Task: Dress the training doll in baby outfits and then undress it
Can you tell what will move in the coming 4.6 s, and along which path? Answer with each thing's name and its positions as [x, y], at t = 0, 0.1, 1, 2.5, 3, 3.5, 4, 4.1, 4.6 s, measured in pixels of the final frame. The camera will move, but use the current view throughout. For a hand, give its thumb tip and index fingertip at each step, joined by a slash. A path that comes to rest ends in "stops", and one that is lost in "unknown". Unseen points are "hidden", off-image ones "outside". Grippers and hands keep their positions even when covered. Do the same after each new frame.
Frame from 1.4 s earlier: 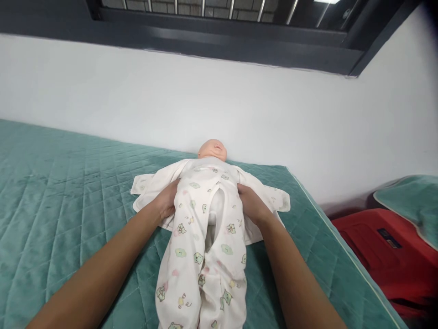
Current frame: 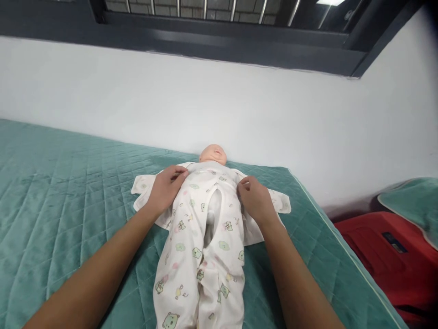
white printed baby pants: [204, 240] [204, 242] [203, 239] [198, 247] [195, 256] [188, 280] [190, 301] [191, 299] [201, 273]
left hand: [187, 172]/[190, 173] [194, 170]/[197, 171] [205, 170]/[197, 173] [151, 322]/[165, 292] outside/[169, 325] outside outside outside outside
right hand: [242, 185]/[241, 187] [238, 181]/[239, 185] [225, 175]/[225, 182] outside/[192, 325] outside/[188, 322] outside outside outside/[229, 328] outside

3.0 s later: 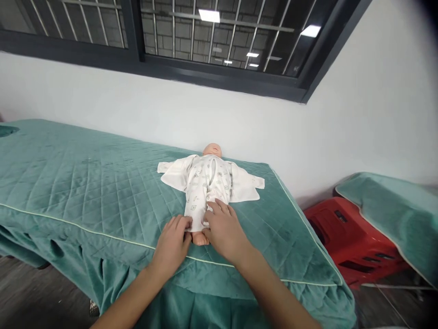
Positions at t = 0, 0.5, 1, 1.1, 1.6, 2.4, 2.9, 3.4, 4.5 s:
left hand: [186, 230]/[193, 225] [186, 232]/[192, 231] [185, 239]/[187, 228] [197, 231]/[202, 222] [216, 226]/[215, 225] [202, 243]/[206, 235] [193, 239]/[197, 232] [191, 222]/[198, 214] [203, 158]/[201, 162]
right hand: [207, 226]/[203, 221] [206, 224]/[206, 224] [221, 225]/[217, 225] [227, 228]/[223, 220] [231, 227]/[227, 228] [227, 246]/[223, 246] [210, 240]/[205, 232] [219, 224]/[220, 229] [222, 160]/[224, 166]

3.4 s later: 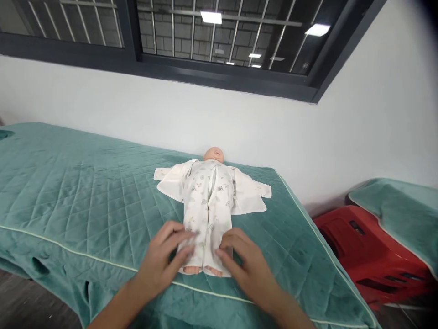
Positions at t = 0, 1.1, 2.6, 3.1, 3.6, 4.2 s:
left hand: [187, 246]/[196, 235] [204, 164]/[201, 168] [197, 156]/[199, 158] [199, 160]/[201, 160] [207, 165]/[211, 160] [215, 162]/[215, 160]
right hand: [220, 249]/[222, 256] [224, 166]/[227, 173] [223, 167]/[223, 176] [225, 158]/[225, 167] [224, 163]/[223, 164] [221, 163]/[220, 162]

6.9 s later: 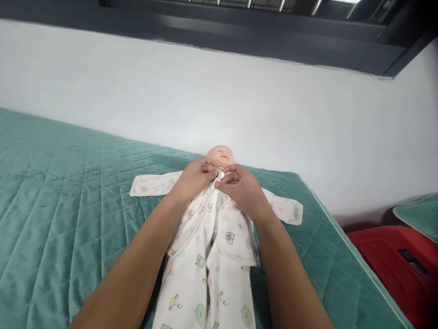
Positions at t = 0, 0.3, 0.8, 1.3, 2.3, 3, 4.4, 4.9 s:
left hand: [222, 172]/[222, 169] [224, 175]/[222, 169] [218, 173]/[223, 173] [219, 171]/[226, 173] [226, 175]/[225, 174] [216, 172]/[221, 176] [218, 175]/[221, 179] [218, 171]/[223, 172]
right hand: [217, 181]/[222, 171] [216, 183]/[220, 173] [224, 176]/[224, 175] [223, 177]/[225, 177] [229, 173]/[227, 175] [222, 177]/[224, 176] [228, 175]/[223, 177] [226, 174]/[222, 178]

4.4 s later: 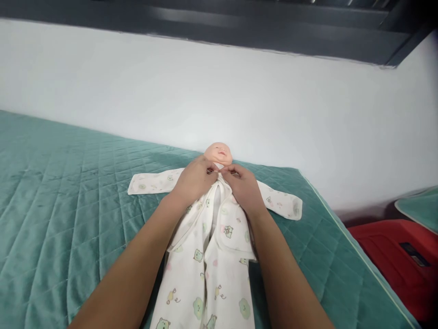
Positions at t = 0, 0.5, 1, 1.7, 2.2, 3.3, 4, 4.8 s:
left hand: [216, 171]/[219, 176] [216, 167]/[221, 168] [212, 164]/[217, 168] [213, 182]/[213, 187] [220, 184]/[221, 185] [219, 182]/[215, 181] [220, 184]/[217, 179] [213, 197]/[211, 203]
right hand: [226, 171]/[221, 173] [224, 170]/[220, 174] [231, 168]/[231, 180] [229, 183]/[228, 189] [225, 179]/[226, 184] [220, 189]/[220, 186] [220, 190]/[216, 185] [220, 210]/[228, 213]

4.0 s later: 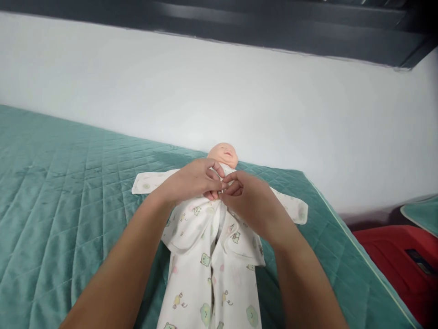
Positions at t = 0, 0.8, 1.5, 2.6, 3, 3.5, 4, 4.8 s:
white printed baby shirt: [218, 204] [218, 211] [215, 211] [224, 216] [223, 215] [218, 216] stops
left hand: [228, 187]/[225, 181] [221, 201]/[219, 207] [212, 221]/[205, 225] [237, 220]/[230, 221] [231, 217]/[231, 216] [224, 219]/[220, 224] [236, 218]/[226, 218] [231, 217]/[222, 216]
right hand: [227, 192]/[223, 187] [227, 213]/[236, 216] [230, 214]/[242, 228] [239, 207]/[240, 224] [238, 207]/[238, 225] [236, 213]/[238, 219] [238, 209]/[238, 214] [234, 206]/[231, 221]

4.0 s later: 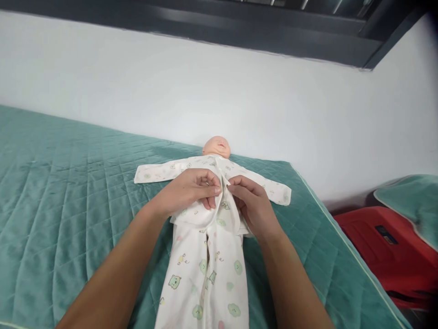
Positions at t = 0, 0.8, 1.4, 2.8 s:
left hand: [227, 189]/[220, 192] [223, 191]/[216, 192] [213, 199]/[218, 195] [216, 195]/[215, 198]

